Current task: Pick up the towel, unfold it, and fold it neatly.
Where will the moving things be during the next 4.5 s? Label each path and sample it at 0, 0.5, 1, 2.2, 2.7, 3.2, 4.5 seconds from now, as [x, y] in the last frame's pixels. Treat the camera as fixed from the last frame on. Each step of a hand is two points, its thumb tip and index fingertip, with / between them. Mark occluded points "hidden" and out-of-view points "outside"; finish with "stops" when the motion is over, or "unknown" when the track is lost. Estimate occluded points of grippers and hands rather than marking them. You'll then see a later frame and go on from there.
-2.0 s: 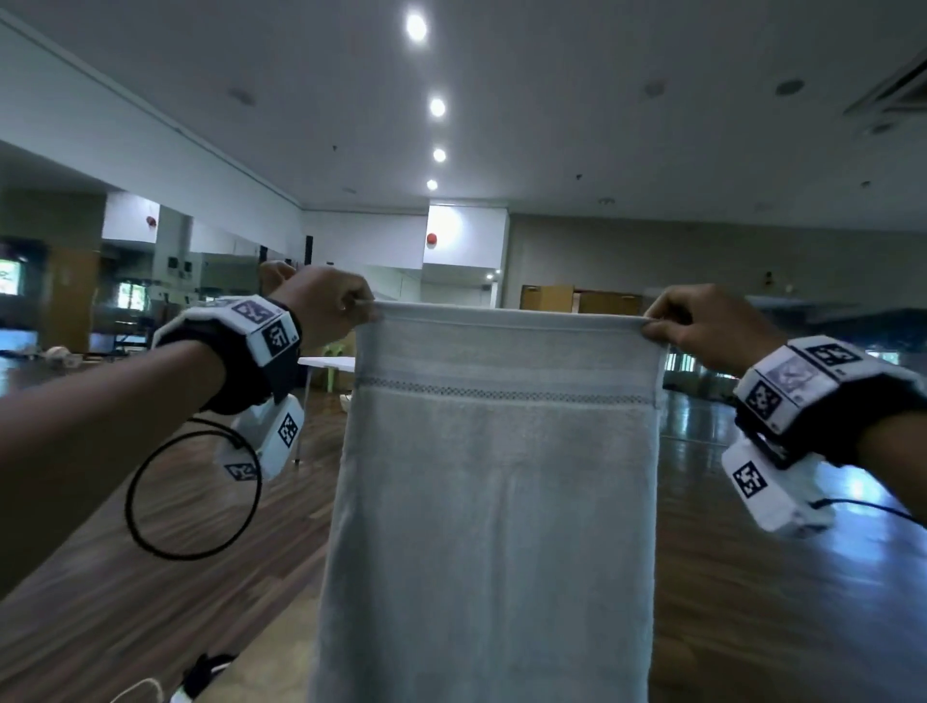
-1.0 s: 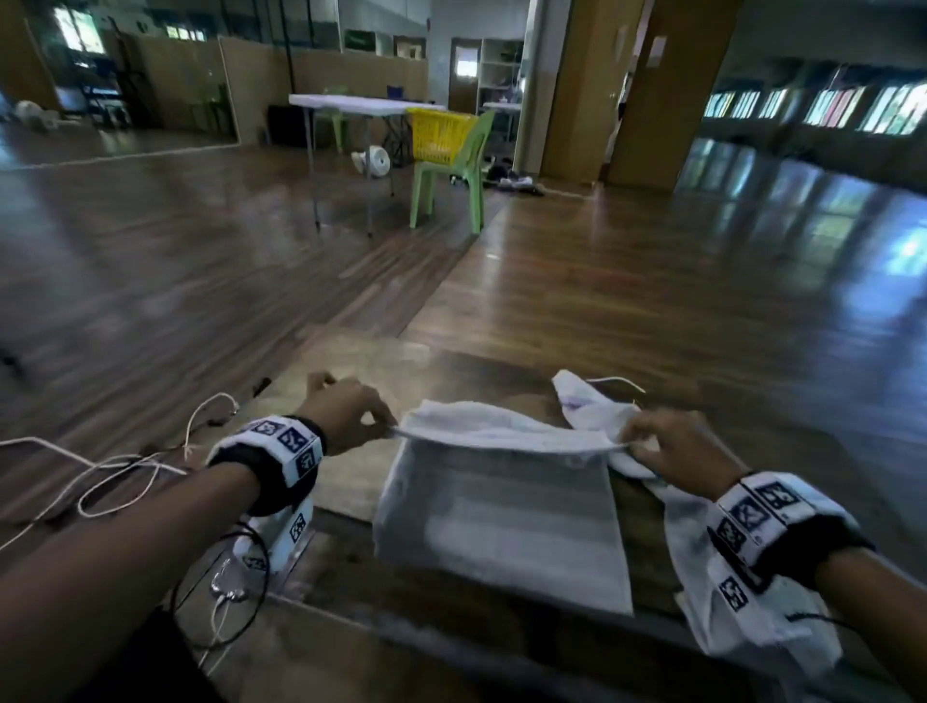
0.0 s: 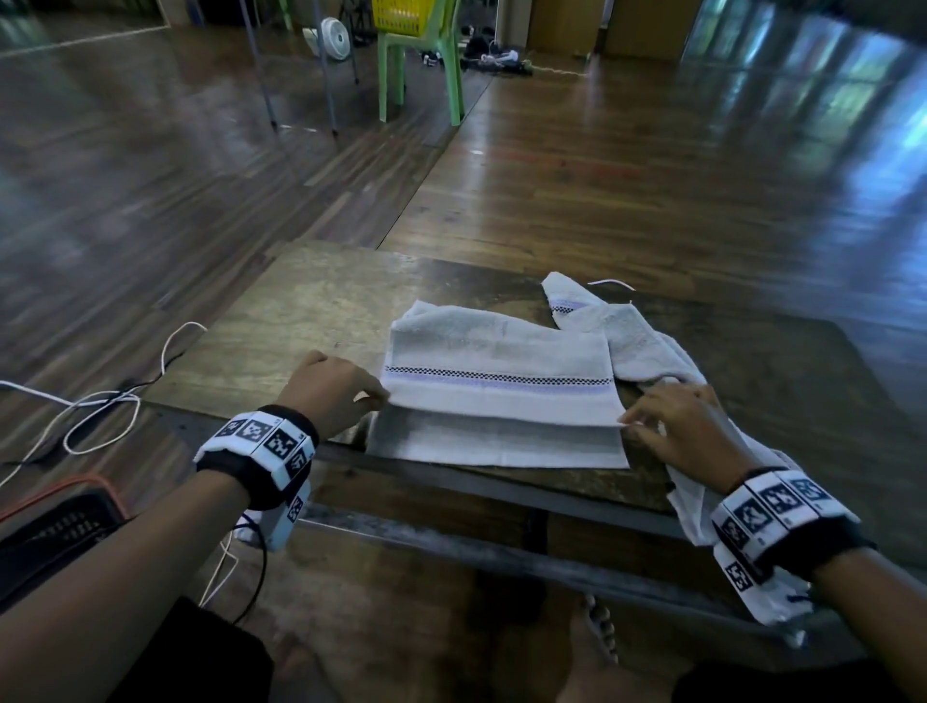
white towel with checkered stripe: [500, 380] [500, 387] [499, 389] [500, 364] [522, 364] [497, 379] [488, 419]
left hand: [387, 392]/[390, 390] [380, 445]/[383, 441] [372, 464]/[373, 461] [377, 403]/[379, 397] [322, 285]/[329, 278] [335, 228]/[331, 221] [392, 417]/[388, 410]
right hand: [633, 439]/[627, 431] [632, 463]/[620, 458] [622, 470]/[614, 455] [641, 428]/[635, 420] [743, 308]/[735, 293] [700, 267]/[689, 255] [594, 445]/[621, 472]

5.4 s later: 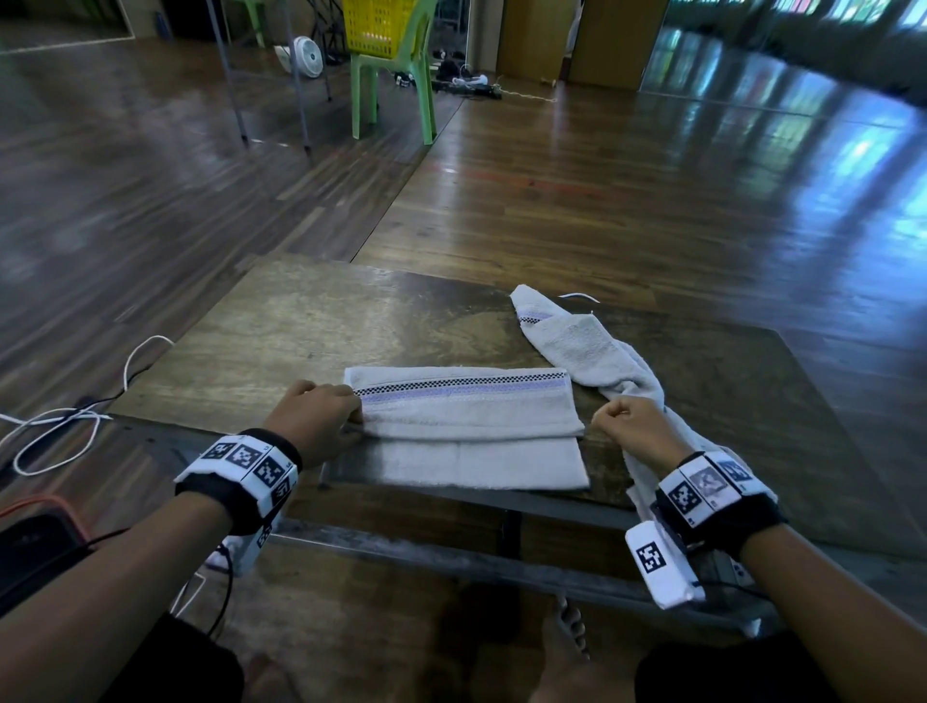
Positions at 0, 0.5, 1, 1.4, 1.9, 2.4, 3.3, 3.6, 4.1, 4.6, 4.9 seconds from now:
white towel with checkered stripe: [463, 426] [462, 427] [460, 427] [457, 428] [464, 403] [462, 407] [462, 403] [464, 443] [475, 435] [453, 430] [425, 421]
left hand: [364, 424]/[363, 417] [349, 426]/[355, 418] [330, 434]/[327, 432] [332, 463]/[331, 462] [344, 418]/[340, 420] [342, 494]/[344, 447] [323, 371]/[319, 363] [335, 376]/[338, 377] [384, 380]/[383, 346] [434, 426]/[413, 381] [391, 393]/[356, 356]
right hand: [595, 419]/[593, 430] [578, 428]/[564, 416] [592, 439]/[589, 432] [580, 481]/[577, 469] [595, 436]/[585, 425] [575, 476]/[572, 446] [619, 385]/[611, 378] [595, 401]/[590, 400] [558, 394]/[558, 381] [497, 440]/[518, 400] [516, 428]/[523, 400]

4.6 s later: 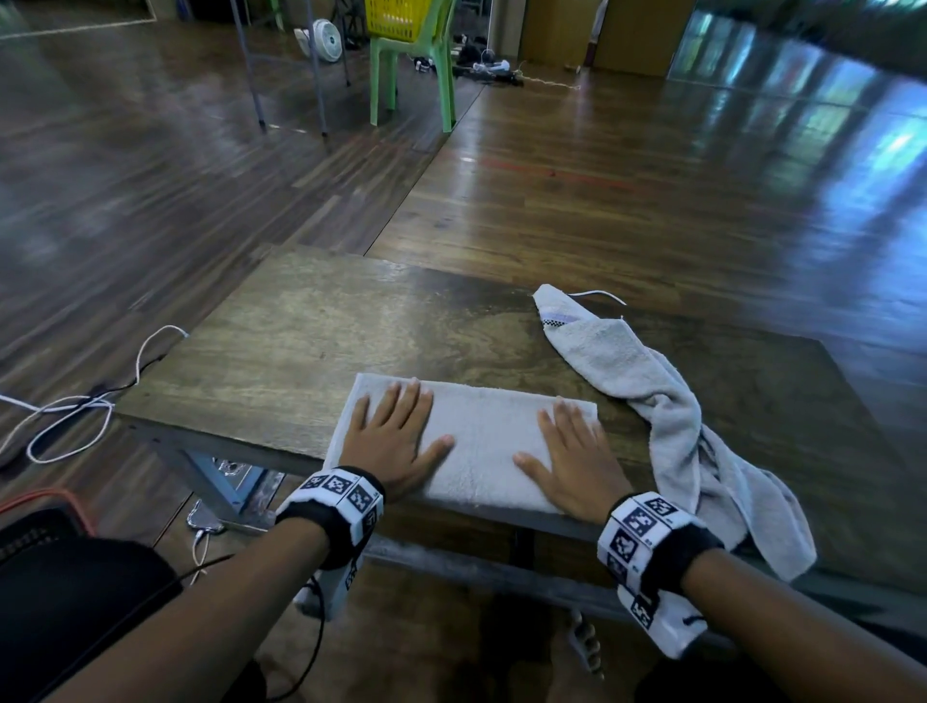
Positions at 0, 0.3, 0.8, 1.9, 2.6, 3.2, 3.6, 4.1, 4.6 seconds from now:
white towel with checkered stripe: [471, 442] [441, 430] [433, 422] [470, 433] [430, 425] [434, 431] [485, 487] [498, 491] [497, 489]
left hand: [452, 438]/[430, 387] [406, 400]/[369, 358] [535, 539]/[536, 493] [455, 451]/[444, 446] [359, 410]/[354, 428] [362, 409]/[362, 410] [417, 428]/[422, 422] [459, 432]/[464, 431] [459, 426]/[459, 428]
right hand: [518, 456]/[541, 410] [539, 442]/[546, 410] [561, 415]/[555, 405] [551, 378]/[533, 354] [429, 348]/[429, 347] [434, 359]/[426, 361] [513, 422]/[514, 422] [535, 430]/[537, 426] [533, 430]/[535, 426]

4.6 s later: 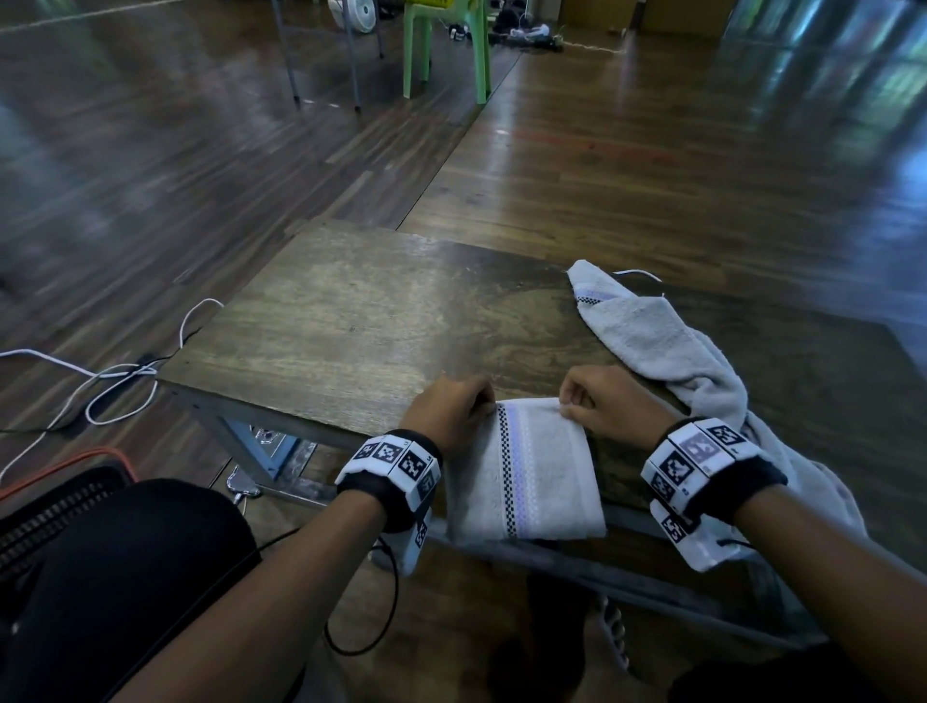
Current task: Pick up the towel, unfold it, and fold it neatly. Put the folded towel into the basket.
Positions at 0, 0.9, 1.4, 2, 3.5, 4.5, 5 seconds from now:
white towel with checkered stripe: [524, 468] [526, 465] [525, 454] [514, 435] [491, 457] outside outside
left hand: [488, 402]/[487, 405] [486, 407]/[489, 408] [512, 432]/[496, 386] [467, 399]/[457, 364] [422, 426]/[425, 416] outside outside
right hand: [564, 409]/[566, 405] [567, 419]/[564, 419] [545, 424]/[554, 386] [552, 408]/[556, 378] [555, 435]/[545, 435] outside outside

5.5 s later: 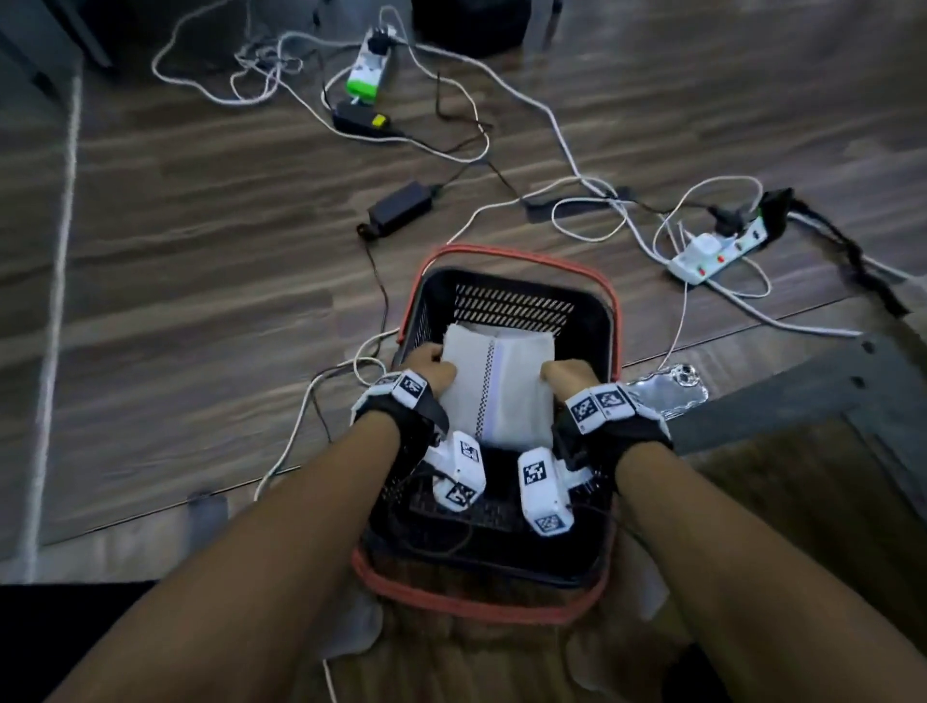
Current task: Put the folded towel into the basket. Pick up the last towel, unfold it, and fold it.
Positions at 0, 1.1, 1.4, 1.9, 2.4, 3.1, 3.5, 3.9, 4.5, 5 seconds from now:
white towel with checkered stripe: [497, 386] [504, 352] [499, 360] [501, 368] [501, 368] hidden hidden hidden hidden hidden
left hand: [456, 370]/[458, 362] [487, 346]/[476, 312] [487, 360]/[475, 325] [496, 371]/[468, 373] unknown
right hand: [543, 377]/[540, 386] [523, 356]/[541, 323] [507, 364]/[534, 336] [538, 370]/[561, 395] unknown

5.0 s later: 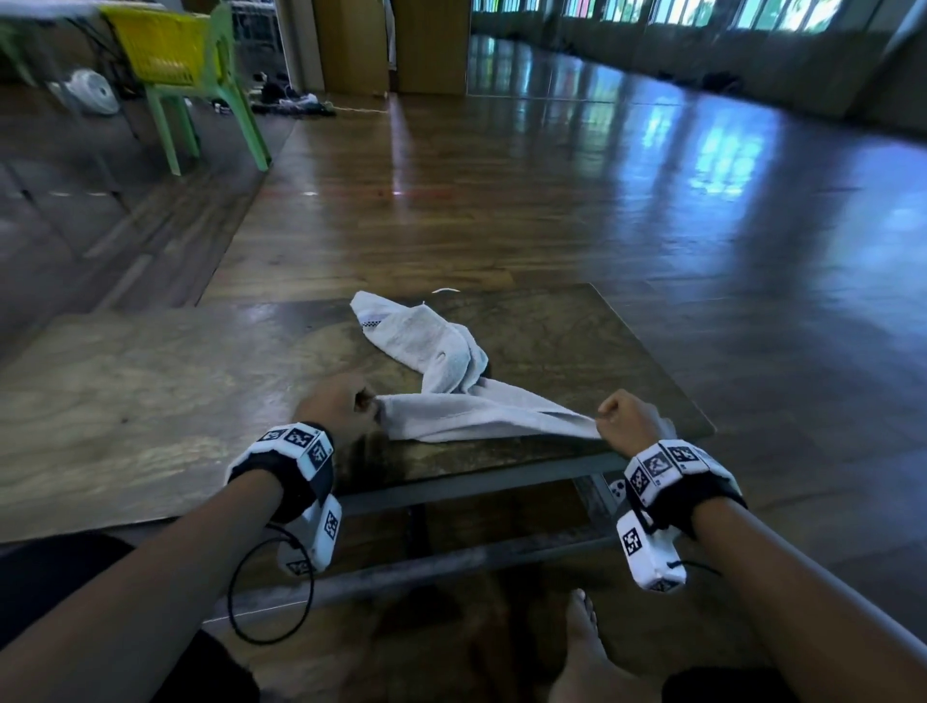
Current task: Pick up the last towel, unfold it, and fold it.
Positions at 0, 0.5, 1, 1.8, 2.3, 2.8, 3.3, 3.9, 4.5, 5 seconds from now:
white towel with checkered stripe: [456, 380] [453, 380] [463, 400] [544, 373] [459, 379] [472, 385] [506, 388] [555, 376] [562, 420] [564, 393]
left hand: [372, 403]/[369, 411] [447, 451]/[446, 448] [443, 394]/[464, 383] [410, 345]/[394, 337] [467, 327]/[457, 316] [449, 332]/[428, 334] [476, 362]/[454, 376] [423, 401]/[404, 413] [522, 410]/[513, 384] [499, 407]/[495, 406]
right hand: [604, 417]/[599, 413] [517, 424]/[506, 404] [468, 439]/[486, 427] [631, 326]/[633, 320] [464, 360]/[469, 335] [487, 357]/[503, 356] [513, 338]/[519, 335] [612, 279]/[617, 279] [584, 357]/[588, 359] [627, 287]/[637, 294]

